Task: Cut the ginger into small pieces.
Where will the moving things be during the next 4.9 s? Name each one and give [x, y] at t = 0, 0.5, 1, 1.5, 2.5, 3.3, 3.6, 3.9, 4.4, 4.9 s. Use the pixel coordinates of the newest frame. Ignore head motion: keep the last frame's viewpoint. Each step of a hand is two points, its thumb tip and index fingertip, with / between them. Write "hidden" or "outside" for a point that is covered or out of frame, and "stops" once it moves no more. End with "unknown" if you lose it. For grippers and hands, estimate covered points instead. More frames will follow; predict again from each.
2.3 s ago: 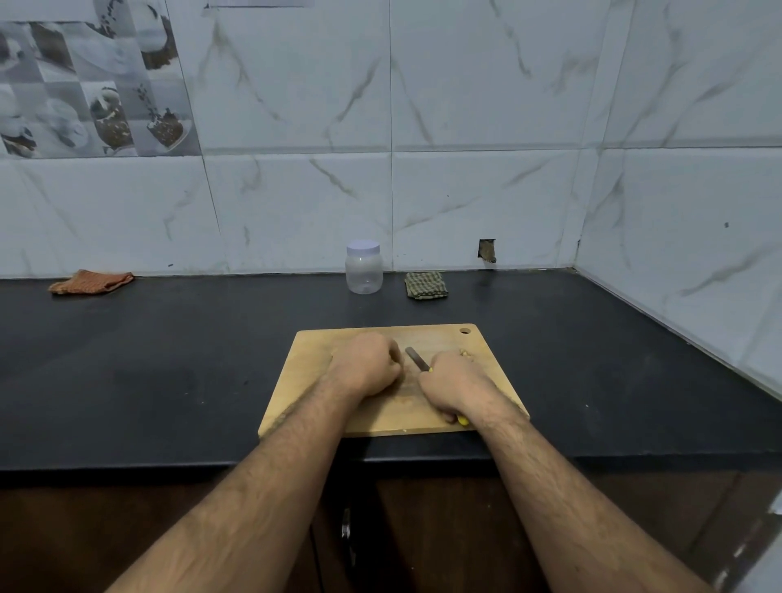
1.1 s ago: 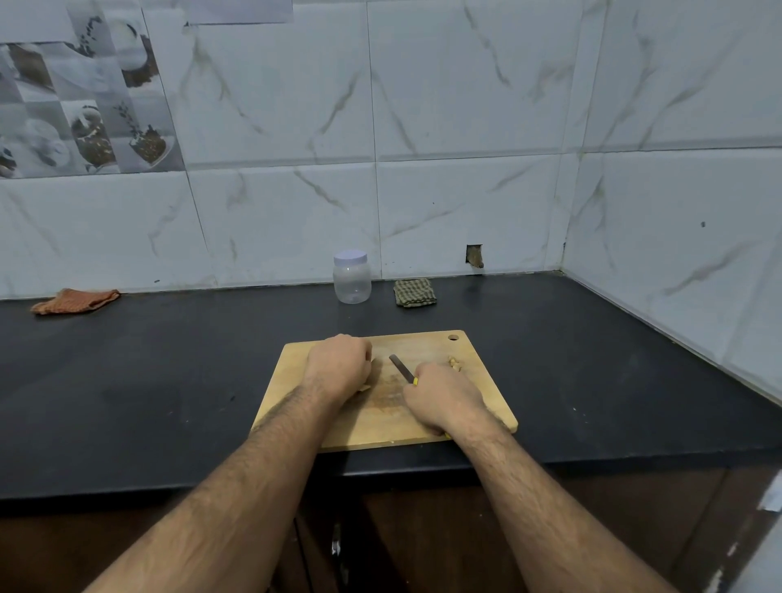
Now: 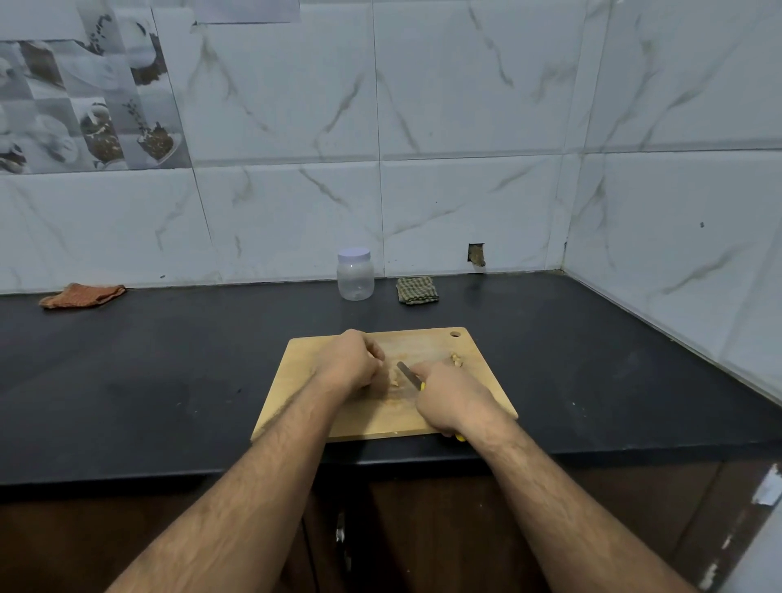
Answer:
small knife with yellow handle: [415, 381] [404, 382] [403, 382] [403, 382] [401, 384] [403, 388] [402, 385] [399, 380] [397, 380] [394, 376]
left hand: [375, 367]/[381, 366] [387, 377]/[392, 376] [397, 378]/[391, 380] [397, 380]/[395, 378] [392, 374]/[394, 370] [392, 373]/[392, 373] [393, 375]/[393, 373] [392, 374]/[390, 373] [392, 374]/[390, 374] [389, 376]/[388, 380]
right hand: [426, 393]/[399, 367] [418, 393]/[394, 366] [415, 395]/[393, 370] [416, 396]/[393, 377] [416, 401]/[394, 370] [432, 420]/[400, 379] [428, 409]/[398, 377] [417, 402]/[395, 367] stops

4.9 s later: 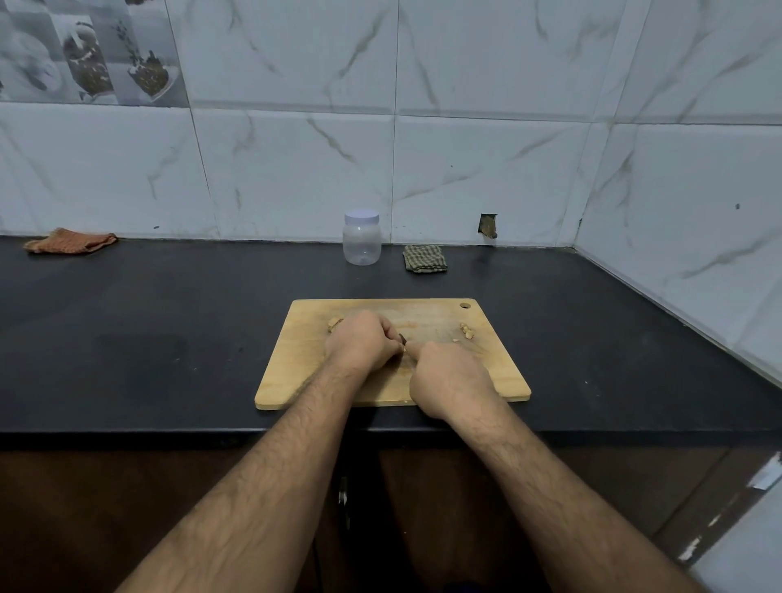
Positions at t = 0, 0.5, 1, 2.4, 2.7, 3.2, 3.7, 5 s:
small knife with yellow handle: [406, 345] [410, 353] [415, 354] [412, 353] [416, 359] [422, 356] [418, 356] [411, 355]
right hand: [429, 375]/[401, 339] [441, 387]/[408, 352] [446, 384]/[416, 356] [440, 381]/[406, 347] [451, 392]/[414, 348] [444, 374]/[417, 339] [435, 375]/[411, 338] [440, 385]/[406, 343]

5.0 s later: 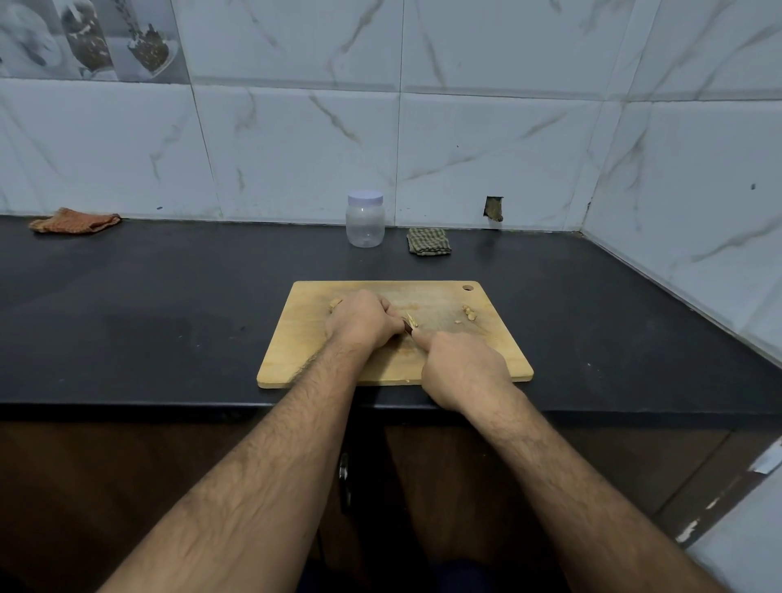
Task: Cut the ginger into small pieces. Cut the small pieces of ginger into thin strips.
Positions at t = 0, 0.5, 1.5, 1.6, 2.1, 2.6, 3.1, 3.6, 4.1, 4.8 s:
small slice of ginger: hidden hidden [374, 328] [374, 328] [378, 330] [375, 321] [387, 334] [394, 333] stops
left hand: [401, 322]/[394, 326] [401, 321]/[395, 327] [358, 300]/[367, 292] [361, 305]/[368, 299] [377, 325]/[379, 321] [373, 300]/[372, 312] [385, 313]/[383, 327] [396, 337]/[390, 326] stops
right hand: [441, 363]/[407, 322] [449, 370]/[415, 328] [437, 352]/[410, 326] [445, 351]/[414, 322] [443, 351]/[417, 348] [438, 345]/[416, 331] [440, 355]/[420, 334] [437, 357]/[411, 330] [423, 356]/[400, 329] [410, 354]/[393, 334]

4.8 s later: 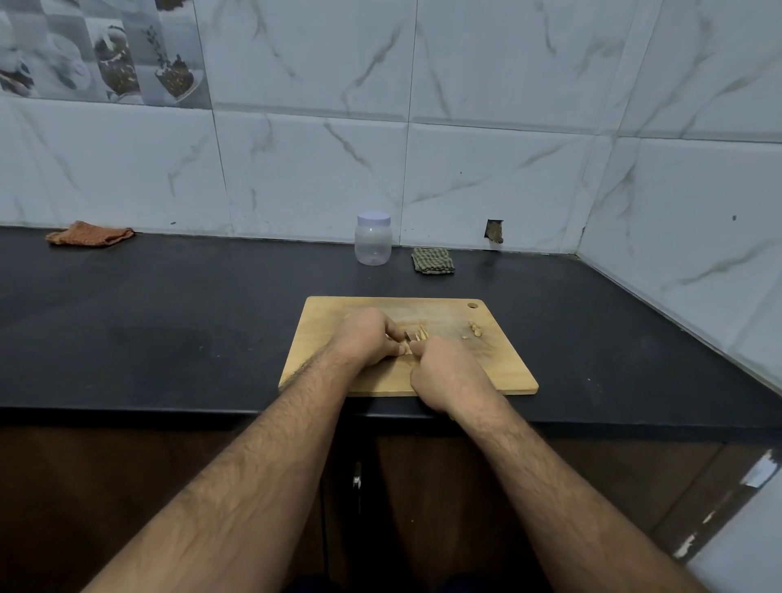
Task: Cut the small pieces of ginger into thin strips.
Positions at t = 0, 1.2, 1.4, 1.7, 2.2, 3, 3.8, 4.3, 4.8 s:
small knife with yellow handle: [412, 348] [416, 356] [419, 363] [421, 356] [411, 349] [418, 355] [419, 350] [412, 350] [409, 348]
right hand: [424, 367]/[406, 348] [430, 384]/[415, 349] [439, 393]/[421, 360] [434, 377]/[419, 340] [422, 369]/[405, 343] [436, 384]/[417, 351] [433, 372]/[416, 337] [423, 370]/[408, 336] [421, 368]/[403, 345]

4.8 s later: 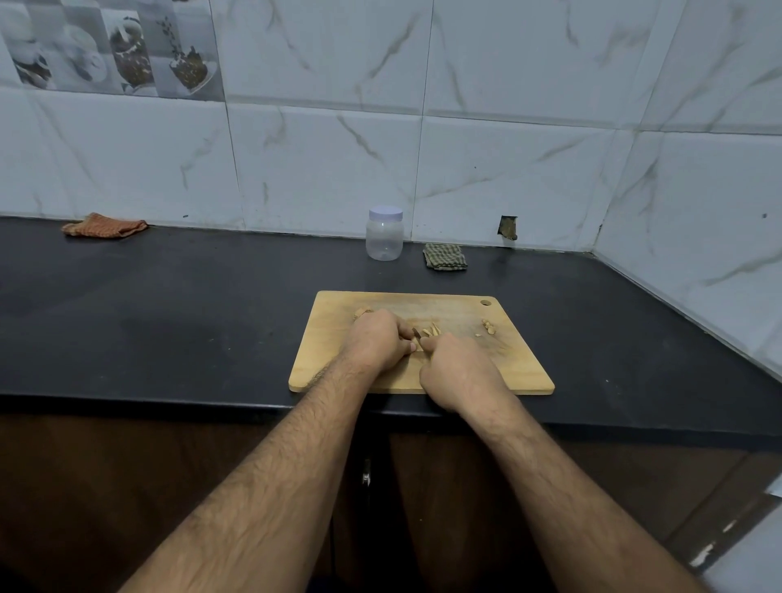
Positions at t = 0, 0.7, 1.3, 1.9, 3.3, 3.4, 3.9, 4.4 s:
right hand: [434, 365]/[415, 341] [447, 383]/[425, 345] [436, 367]/[418, 337] [435, 365]/[415, 337] [446, 372]/[427, 340] [442, 369]/[423, 337] [438, 368]/[421, 334] [446, 368]/[427, 339]

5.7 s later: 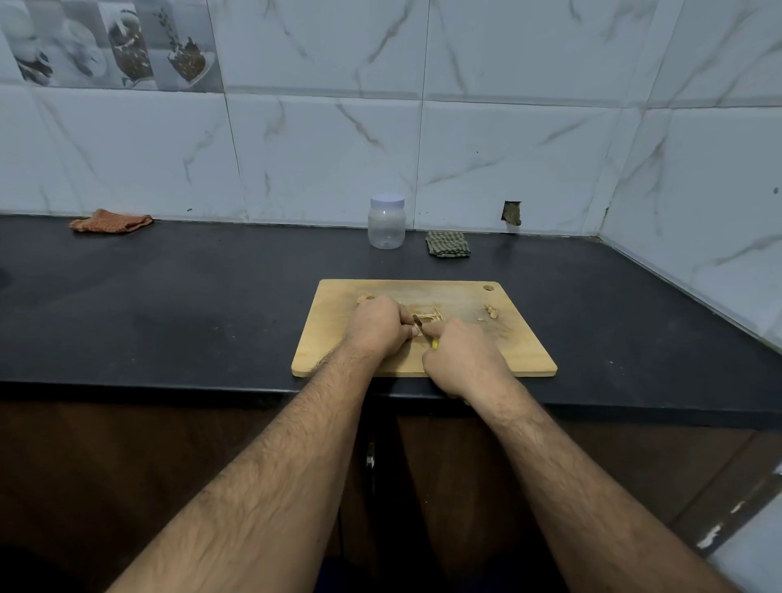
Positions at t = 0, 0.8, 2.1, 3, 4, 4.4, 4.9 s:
right hand: [434, 351]/[416, 323] [452, 376]/[429, 342] [436, 350]/[414, 330] [447, 353]/[424, 319] [443, 376]/[422, 341] [447, 366]/[428, 329] [438, 354]/[419, 321]

